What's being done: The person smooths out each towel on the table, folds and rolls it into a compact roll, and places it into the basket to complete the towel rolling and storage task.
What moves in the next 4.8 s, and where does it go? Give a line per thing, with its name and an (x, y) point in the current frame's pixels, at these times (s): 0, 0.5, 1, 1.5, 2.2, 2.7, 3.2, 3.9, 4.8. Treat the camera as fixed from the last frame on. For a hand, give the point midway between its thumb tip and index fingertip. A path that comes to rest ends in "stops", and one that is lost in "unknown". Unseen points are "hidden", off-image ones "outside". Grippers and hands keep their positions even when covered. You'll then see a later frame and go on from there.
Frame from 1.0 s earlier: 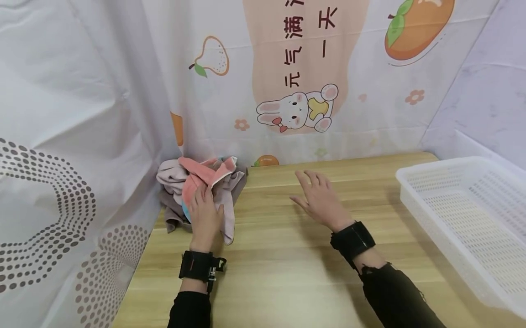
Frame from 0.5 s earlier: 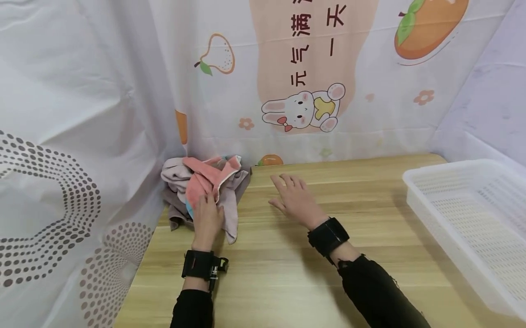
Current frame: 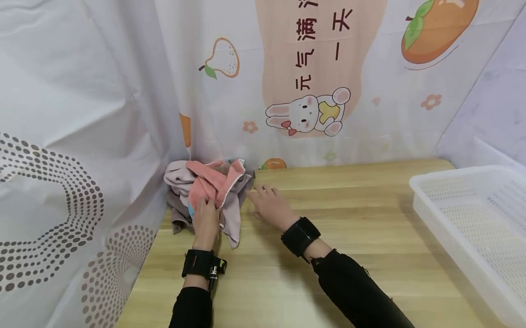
pink and brown bear towel: (213, 182) (213, 181) (218, 185) (234, 192) (276, 209) (303, 227) (343, 290) (331, 270) (330, 261)
left hand: (222, 207) (228, 204) (236, 212) (221, 211) (226, 237) (208, 229) (204, 233) (272, 241) (272, 227)
right hand: (252, 202) (245, 193) (241, 192) (268, 193) (330, 196) (393, 203) unknown

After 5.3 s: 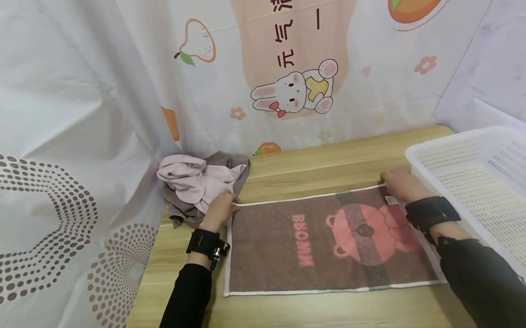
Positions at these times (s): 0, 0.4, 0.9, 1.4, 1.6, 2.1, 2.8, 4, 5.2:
pink and brown bear towel: (324, 241) (319, 229) (315, 229) (319, 237) (319, 240) (321, 245) (321, 247) (322, 245) (358, 237)
left hand: (244, 207) (237, 194) (223, 201) (219, 239) (222, 256) (229, 273) (264, 253) (307, 257) (355, 248)
right hand: (392, 187) (395, 177) (407, 182) (427, 220) (432, 235) (428, 261) (416, 244) (422, 226) (404, 185)

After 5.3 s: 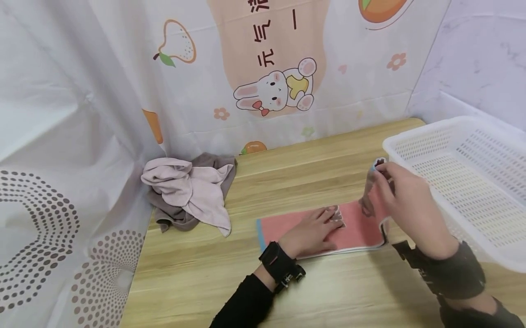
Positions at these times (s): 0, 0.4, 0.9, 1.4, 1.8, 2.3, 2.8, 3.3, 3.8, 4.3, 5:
pink and brown bear towel: (348, 226) (355, 225) (328, 228) (299, 233) (318, 224) (317, 226) (319, 225) (309, 231) (306, 235) (299, 237) (299, 240)
left hand: (347, 237) (350, 227) (280, 225) (276, 227) (276, 227) (265, 218) (296, 235) (287, 241) (288, 257) (309, 277) (294, 224)
right hand: (382, 174) (369, 174) (343, 179) (298, 199) (276, 217) (272, 222) (296, 225) (317, 222) (317, 215) (294, 210) (303, 191)

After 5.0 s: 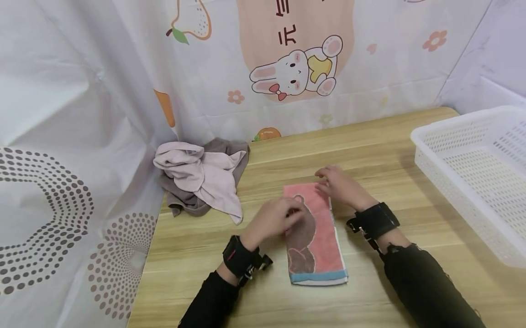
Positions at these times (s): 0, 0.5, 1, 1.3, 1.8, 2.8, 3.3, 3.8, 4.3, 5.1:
left hand: (311, 217) (294, 188) (295, 192) (295, 193) (292, 197) (295, 204) (293, 202) (291, 200) (291, 201) (294, 211)
right hand: (320, 183) (323, 189) (323, 190) (324, 190) (328, 193) (324, 199) (324, 200) (326, 197) (327, 197) (330, 201)

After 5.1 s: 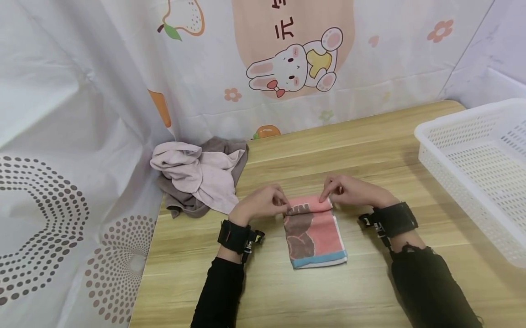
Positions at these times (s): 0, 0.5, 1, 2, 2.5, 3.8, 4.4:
pink and brown bear towel: (313, 231) (313, 231) (319, 227) (318, 232) (313, 231) (308, 218) (310, 221)
left hand: (294, 211) (294, 208) (328, 249) (323, 242) (303, 199) (298, 206) (300, 217)

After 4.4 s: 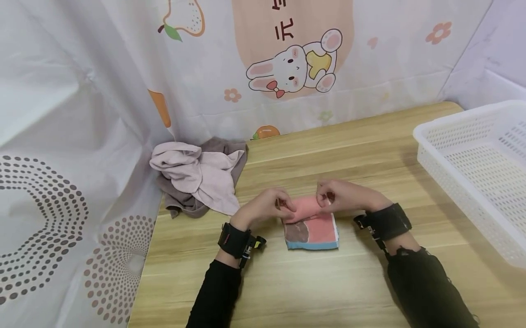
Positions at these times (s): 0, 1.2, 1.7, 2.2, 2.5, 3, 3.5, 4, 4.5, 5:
pink and brown bear towel: (310, 221) (308, 221) (308, 220) (303, 208) (301, 205) (301, 209) (300, 209) (301, 211) (303, 211) (309, 212)
left hand: (299, 217) (295, 214) (295, 216) (292, 205) (288, 205) (294, 216) (300, 209) (302, 216) (305, 219) (310, 219)
right hand: (329, 209) (322, 209) (322, 208) (324, 204) (318, 206) (318, 217) (310, 212) (310, 218) (313, 221) (320, 220)

